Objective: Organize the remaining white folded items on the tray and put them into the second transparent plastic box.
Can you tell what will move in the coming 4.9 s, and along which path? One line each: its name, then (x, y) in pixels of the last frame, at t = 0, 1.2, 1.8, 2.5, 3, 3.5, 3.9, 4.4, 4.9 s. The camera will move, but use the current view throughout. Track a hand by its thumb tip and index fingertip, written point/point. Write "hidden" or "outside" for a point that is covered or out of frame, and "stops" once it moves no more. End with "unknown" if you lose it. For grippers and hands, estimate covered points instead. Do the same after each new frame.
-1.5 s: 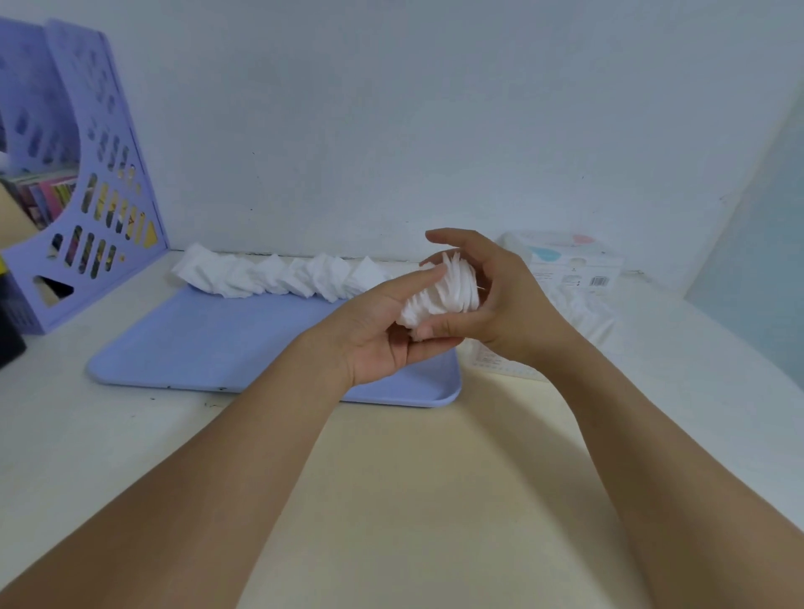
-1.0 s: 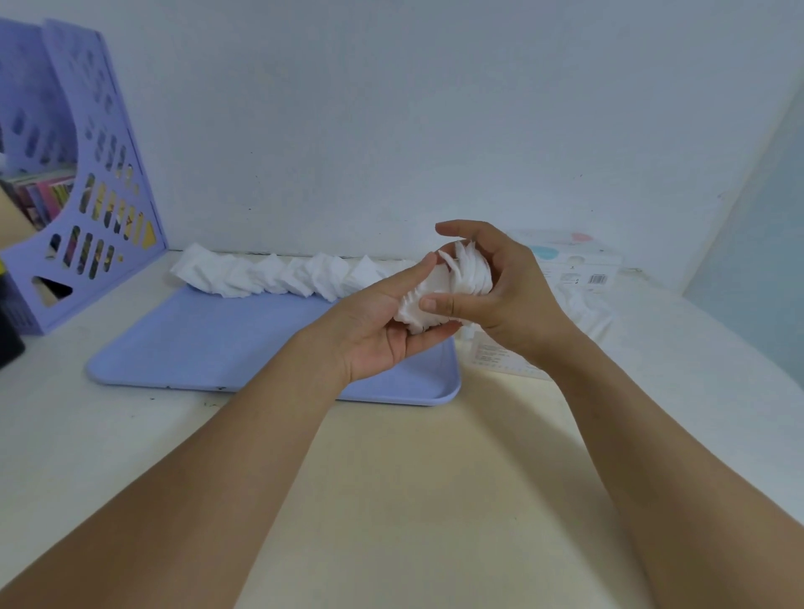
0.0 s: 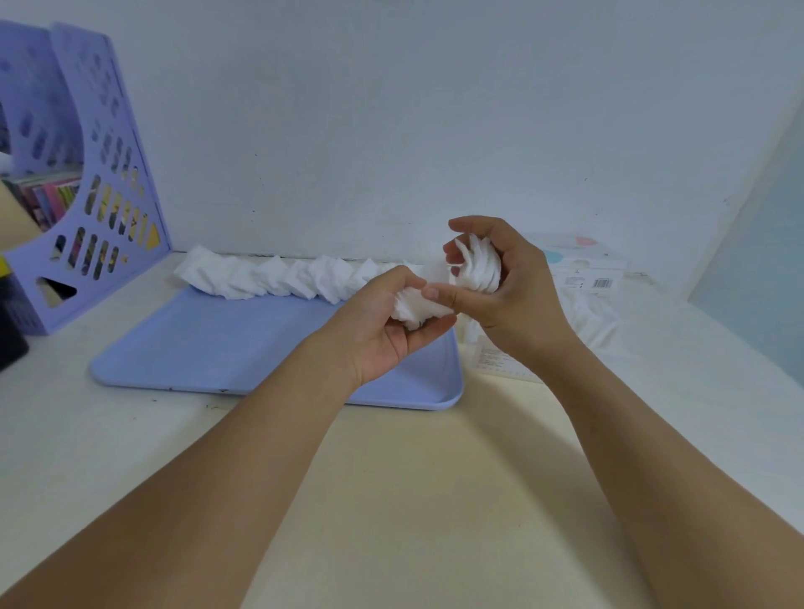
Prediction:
stack of white cotton pads: (452, 281) (433, 318) (444, 328) (598, 300) hidden hidden hidden hidden hidden
left hand: (430, 288)/(437, 285) (448, 266)/(472, 294) (458, 355)/(485, 329) (512, 351)/(497, 310) (519, 367)/(513, 339) (533, 365)/(516, 335) (522, 364)/(508, 330) (333, 281)/(350, 281) (304, 310)/(311, 301)
right hand: (425, 291)/(453, 231) (402, 369)/(402, 251) (455, 312)/(410, 293) (596, 280)/(597, 297) (564, 329)/(609, 323) (612, 335)/(617, 326) (590, 365)/(605, 355) (389, 275)/(384, 255) (360, 296)/(365, 259)

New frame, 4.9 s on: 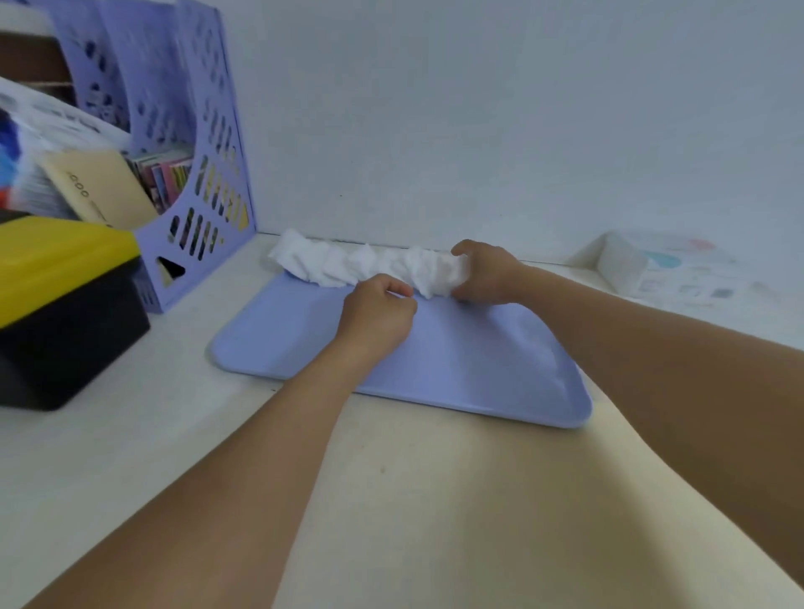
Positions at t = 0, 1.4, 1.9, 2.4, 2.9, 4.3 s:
stack of white cotton pads: (452, 271) (474, 264) (483, 292) (476, 304) (466, 322) (397, 282)
left hand: (406, 305)/(414, 295) (429, 268)/(438, 298) (458, 307)/(477, 291) (474, 307)/(504, 307) (486, 272)/(507, 286) (369, 248)/(386, 255)
right hand: (452, 291)/(456, 251) (469, 273)/(456, 253) (470, 291)/(479, 245) (441, 331)/(444, 261) (449, 368)/(456, 242) (401, 230)/(405, 245)

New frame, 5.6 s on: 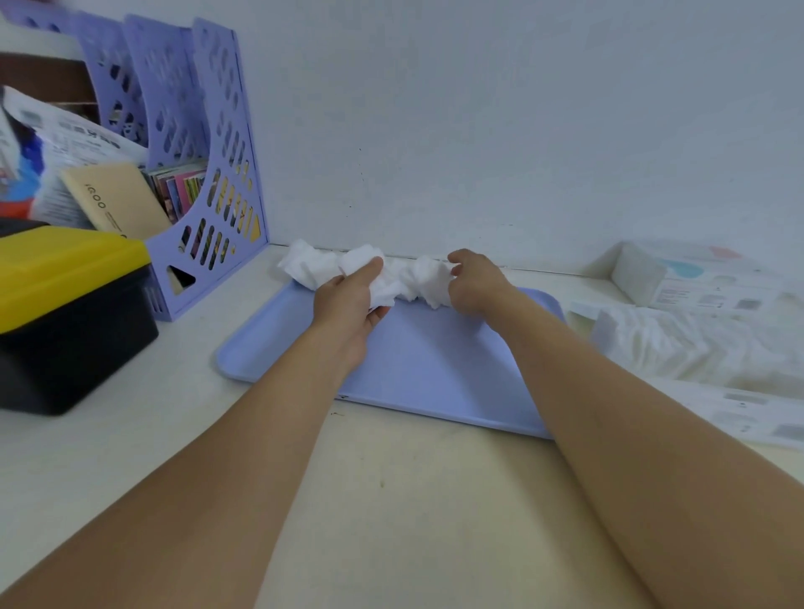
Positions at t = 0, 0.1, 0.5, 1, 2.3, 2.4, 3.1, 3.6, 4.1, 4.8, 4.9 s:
stack of white cotton pads: (371, 274) (366, 276) (369, 277) (391, 279) (459, 287) (459, 286) (451, 286) (463, 310) (465, 310) (492, 314) (494, 313)
small bunch of white cotton pads: (432, 280) (431, 281) (416, 281) (455, 264) (516, 326) (518, 326) (523, 326) (609, 265) (561, 304) hidden hidden
left hand: (381, 262)/(374, 266) (375, 264)/(368, 264) (369, 263)/(365, 265) (392, 260)/(389, 257) (437, 280)/(450, 284) (435, 279)/(446, 281) (437, 280)/(446, 282) (448, 280)/(451, 287) (463, 280)/(484, 288) (490, 290)/(491, 288) (486, 289)/(498, 299)
right hand: (454, 283)/(452, 256) (457, 281)/(449, 257) (440, 295)/(408, 265) (465, 294)/(472, 265) (487, 339)/(489, 322) (484, 339)/(487, 319) (487, 339)/(506, 314) (552, 265)/(528, 264) (520, 290)/(489, 300) (503, 296)/(488, 308) (503, 292)/(492, 306)

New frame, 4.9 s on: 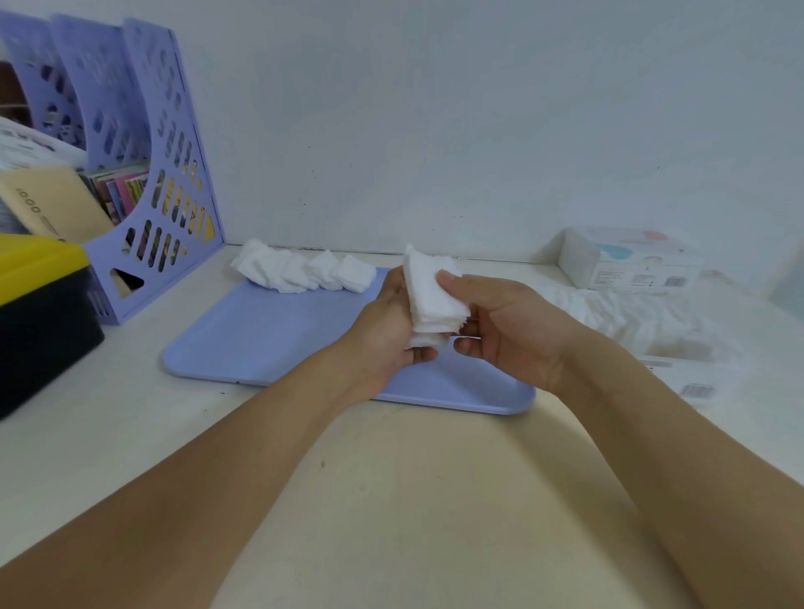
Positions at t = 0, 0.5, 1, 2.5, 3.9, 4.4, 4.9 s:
stack of white cotton pads: (432, 299) (426, 308) (424, 304) (453, 292) (459, 293) (461, 292) (456, 303)
left hand: (424, 277)/(440, 286) (403, 234)/(460, 284) (417, 255)/(467, 289) (438, 299)/(436, 281) (446, 290)/(459, 292) (455, 310)/(454, 288) (444, 314)/(440, 284)
right hand: (436, 279)/(430, 292) (430, 285)/(429, 297) (383, 363)/(412, 249) (416, 336)/(446, 279) (417, 330)/(467, 266) (422, 331)/(463, 272) (442, 346)/(465, 273)

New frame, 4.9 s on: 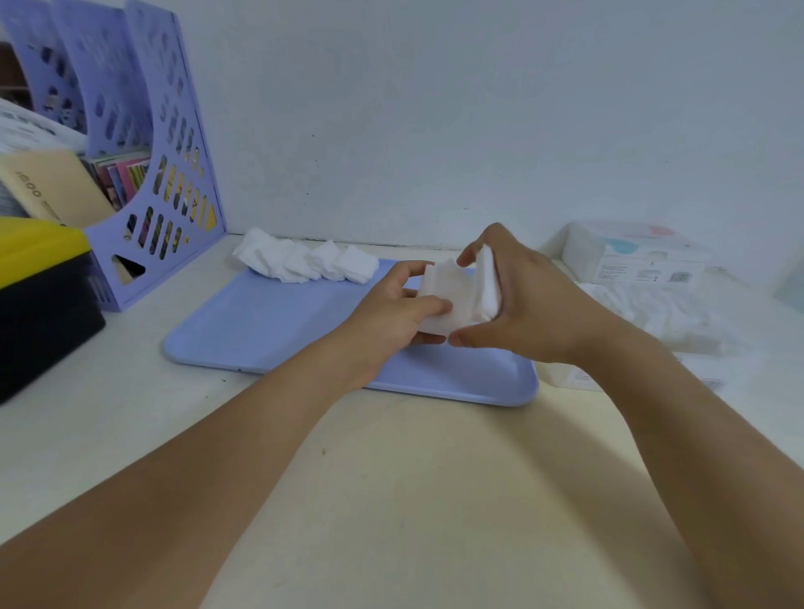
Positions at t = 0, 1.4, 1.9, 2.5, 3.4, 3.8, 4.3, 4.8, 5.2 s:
stack of white cotton pads: (460, 294) (463, 282) (453, 288) (449, 296) (440, 295) (431, 308) (449, 289) (637, 271) (632, 334)
left hand: (448, 305)/(443, 275) (450, 291)/(449, 272) (460, 268)/(474, 279) (439, 252)/(474, 285) (463, 312)/(440, 263) unknown
right hand: (445, 336)/(469, 263) (432, 311)/(475, 256) (417, 326)/(436, 247) (409, 334)/(450, 275) (417, 278)/(430, 229) (383, 323)/(419, 249) (442, 341)/(437, 266) (625, 249)/(633, 266) (613, 309)/(660, 319)

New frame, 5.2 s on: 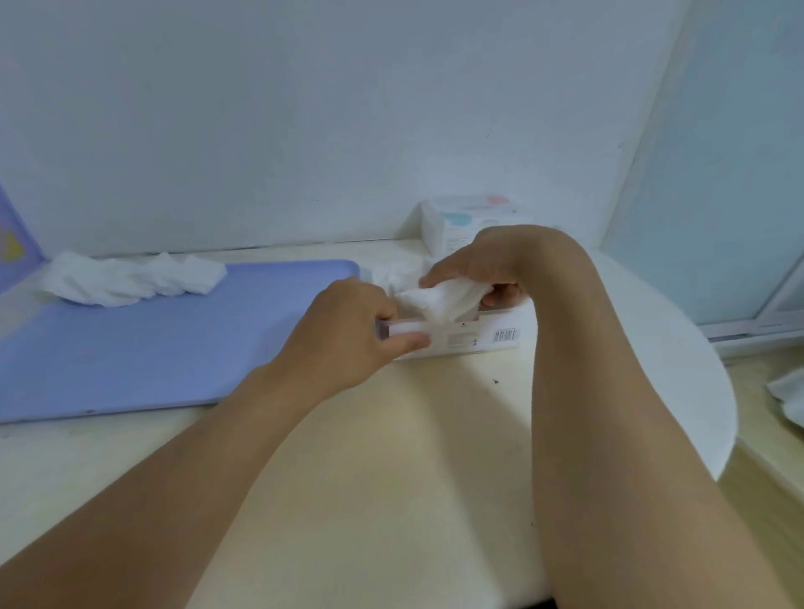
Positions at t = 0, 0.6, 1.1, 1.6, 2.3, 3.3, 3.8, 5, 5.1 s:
row of white folded cotton pads: (132, 279) (132, 279) (132, 279) (132, 279) (133, 279) (237, 320) (255, 319) (235, 274) (248, 268)
left hand: (430, 340)/(373, 343) (425, 331)/(379, 341) (425, 327)/(381, 337) (275, 202)/(287, 232) (93, 259)/(76, 257) (244, 302)/(181, 280) (231, 285)/(173, 257) (203, 260)/(213, 255) (234, 274)/(244, 273)
right hand: (423, 282)/(463, 284) (443, 314)/(472, 304) (465, 298)/(480, 284) (335, 228)/(345, 231) (149, 306)/(173, 243) (259, 307)/(275, 276) (287, 317)/(286, 287) (266, 269)/(269, 249) (266, 251)/(265, 237)

